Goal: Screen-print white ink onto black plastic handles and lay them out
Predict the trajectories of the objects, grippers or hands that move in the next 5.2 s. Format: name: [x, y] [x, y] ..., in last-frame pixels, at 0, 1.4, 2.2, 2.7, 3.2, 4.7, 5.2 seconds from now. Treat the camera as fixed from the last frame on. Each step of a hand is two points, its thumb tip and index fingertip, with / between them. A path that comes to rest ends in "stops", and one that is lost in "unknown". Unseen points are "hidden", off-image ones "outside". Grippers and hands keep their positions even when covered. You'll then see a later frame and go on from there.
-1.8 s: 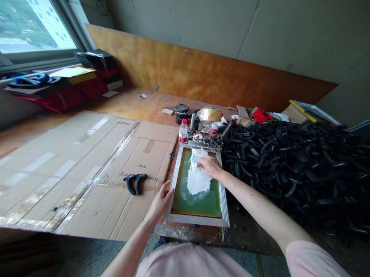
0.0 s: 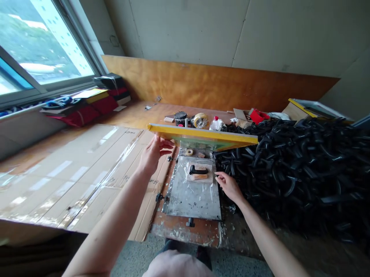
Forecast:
black curved plastic handle: [198, 171] [198, 171] [198, 171] [198, 171] [198, 170] [120, 187] [124, 188]
left hand: [159, 133]/[169, 141] [173, 234]/[172, 236] [162, 237]/[161, 242] [168, 215]/[168, 220] [166, 208]/[167, 211] [124, 186]/[122, 192] unknown
right hand: [217, 177]/[215, 174] [208, 241]/[208, 253] [191, 235]/[194, 249] [208, 201]/[207, 202] [207, 174]/[203, 170] [205, 201]/[202, 196] [237, 173]/[234, 170]

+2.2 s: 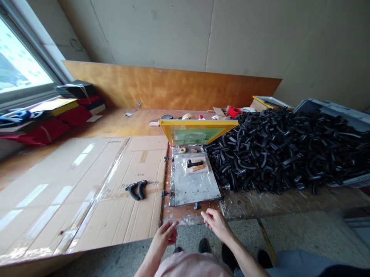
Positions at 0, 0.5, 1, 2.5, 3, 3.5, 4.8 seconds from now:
screen-printing frame with green mesh and yellow edge: [195, 132] [195, 132] [195, 132] [195, 132] [195, 132] [195, 132] [194, 172]
black curved plastic handle: [195, 163] [195, 163] [194, 163] [124, 193] [129, 191] [128, 186] [127, 190]
left hand: [178, 221]/[176, 228] [179, 202]/[179, 208] [176, 197]/[176, 202] [124, 194]/[123, 200] unknown
right hand: [202, 212]/[206, 223] [209, 184]/[208, 186] [202, 165]/[198, 162] [208, 183]/[204, 181] [226, 158]/[224, 156] [236, 150]/[235, 150] [206, 147]/[205, 140]

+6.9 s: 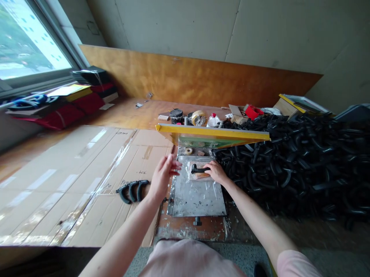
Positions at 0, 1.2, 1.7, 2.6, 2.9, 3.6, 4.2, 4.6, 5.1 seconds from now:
screen-printing frame with green mesh and yellow edge: [208, 139] [208, 139] [207, 145] [197, 184] [196, 184] [197, 184] [205, 144] [207, 140] [207, 140]
small ink-covered squeegee: hidden hidden hidden [195, 153] [194, 165] [194, 158] hidden hidden hidden
black curved plastic handle: [200, 169] [114, 202] stops
black curved plastic handle: hidden [208, 169] [197, 169] hidden hidden hidden [199, 170] [199, 169] [190, 187]
right hand: [205, 171]/[203, 169] [212, 173]/[207, 168] [206, 171]/[199, 168] [198, 156]/[197, 151] [200, 167]/[199, 169] [198, 164]/[195, 160] [220, 160]/[219, 160] [207, 171]/[205, 169] [202, 206]/[196, 197]

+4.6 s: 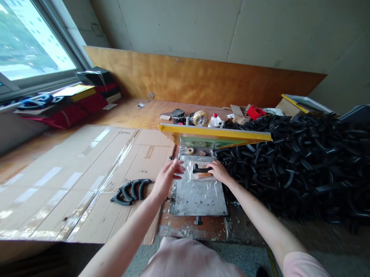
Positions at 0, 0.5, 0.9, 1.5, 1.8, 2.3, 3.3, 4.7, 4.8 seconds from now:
screen-printing frame with green mesh and yellow edge: [209, 139] [209, 139] [209, 139] [209, 139] [209, 139] [209, 139] [199, 184] [206, 157] [208, 143]
small ink-covered squeegee: hidden hidden hidden hidden hidden hidden [199, 150] [199, 140] hidden
black curved plastic handle: [201, 169] [193, 186] [153, 182] [112, 209] stops
black curved plastic handle: hidden hidden hidden hidden [258, 183] [200, 171] hidden [199, 170] [199, 170]
left hand: [178, 162]/[183, 164] [196, 189]/[196, 196] [154, 187]/[155, 191] [114, 208]/[118, 215] [114, 206]/[115, 216] [153, 171]/[155, 175] [174, 191]/[172, 183] [161, 150]/[172, 150] [163, 139]/[174, 144]
right hand: [209, 171]/[207, 169] [204, 205]/[198, 196] [236, 178]/[232, 174] [263, 183]/[260, 182] [264, 187]/[260, 183] [205, 172]/[201, 170] [202, 154]/[201, 146] [234, 148]/[232, 146] [227, 160]/[226, 160]

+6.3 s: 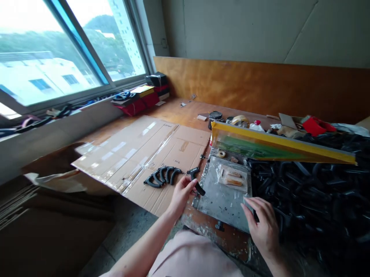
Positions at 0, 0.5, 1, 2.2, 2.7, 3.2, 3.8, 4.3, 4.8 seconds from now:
black curved plastic handle: [168, 175] [168, 175] [168, 175] [168, 175] [167, 172] [170, 171] [174, 143] [178, 135] [181, 129]
black curved plastic handle: [163, 175] [163, 175] [163, 175] [163, 175] [160, 173] [162, 171] [168, 141] [178, 126] [178, 128]
black curved plastic handle: [158, 178] [158, 178] [158, 178] [158, 178] [155, 175] [156, 172] [163, 140] [175, 126] [174, 127]
black curved plastic handle: [152, 182] [152, 182] [152, 182] [152, 182] [148, 176] [149, 174] [159, 141] [172, 126] [171, 127]
black curved plastic handle: [195, 182] [144, 193] [142, 187] [144, 188] [142, 180] [142, 177] [154, 142] [168, 126] [168, 127]
left hand: [196, 180]/[193, 183] [147, 189]/[148, 196] [158, 183]/[158, 180] [150, 189]/[150, 189] [151, 180]/[150, 182] [164, 179]/[160, 174] [167, 148]/[167, 145] [179, 130]/[178, 129] [169, 136]/[167, 133]
right hand: [244, 207]/[244, 200] [200, 196]/[197, 196] [190, 201]/[187, 202] [168, 183]/[167, 182] [163, 182]/[165, 177] [165, 175]/[164, 175] [168, 149]/[170, 147] unknown

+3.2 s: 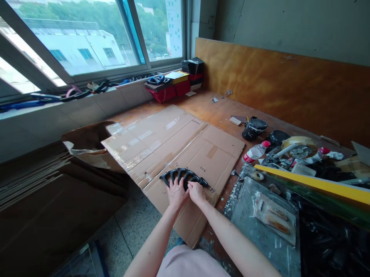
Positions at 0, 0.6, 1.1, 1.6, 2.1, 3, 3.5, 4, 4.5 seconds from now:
black curved plastic handle: [202, 183] [199, 185] [199, 185] [199, 185] [199, 185] [216, 191] [212, 191] [199, 192] [203, 198]
black curved plastic handle: [194, 179] [203, 146] [207, 137] [211, 130] stops
black curved plastic handle: [187, 178] [197, 144] [209, 126] stops
black curved plastic handle: [180, 176] [192, 141] [205, 125] stops
black curved plastic handle: [172, 176] [187, 140] [201, 123] stops
black curved plastic handle: [165, 179] [181, 141] [197, 123] stops
black curved plastic handle: hidden hidden hidden hidden hidden hidden hidden outside [323, 236]
left hand: [188, 187]/[183, 179] [195, 150]/[194, 147] [209, 131]/[207, 129] [198, 136]/[196, 131] [179, 173]/[179, 170] [218, 198]/[213, 197] [214, 199]/[209, 199] [201, 193]/[194, 191] [206, 193]/[201, 192]
right hand: [190, 184]/[188, 181] [196, 153]/[198, 149] unknown

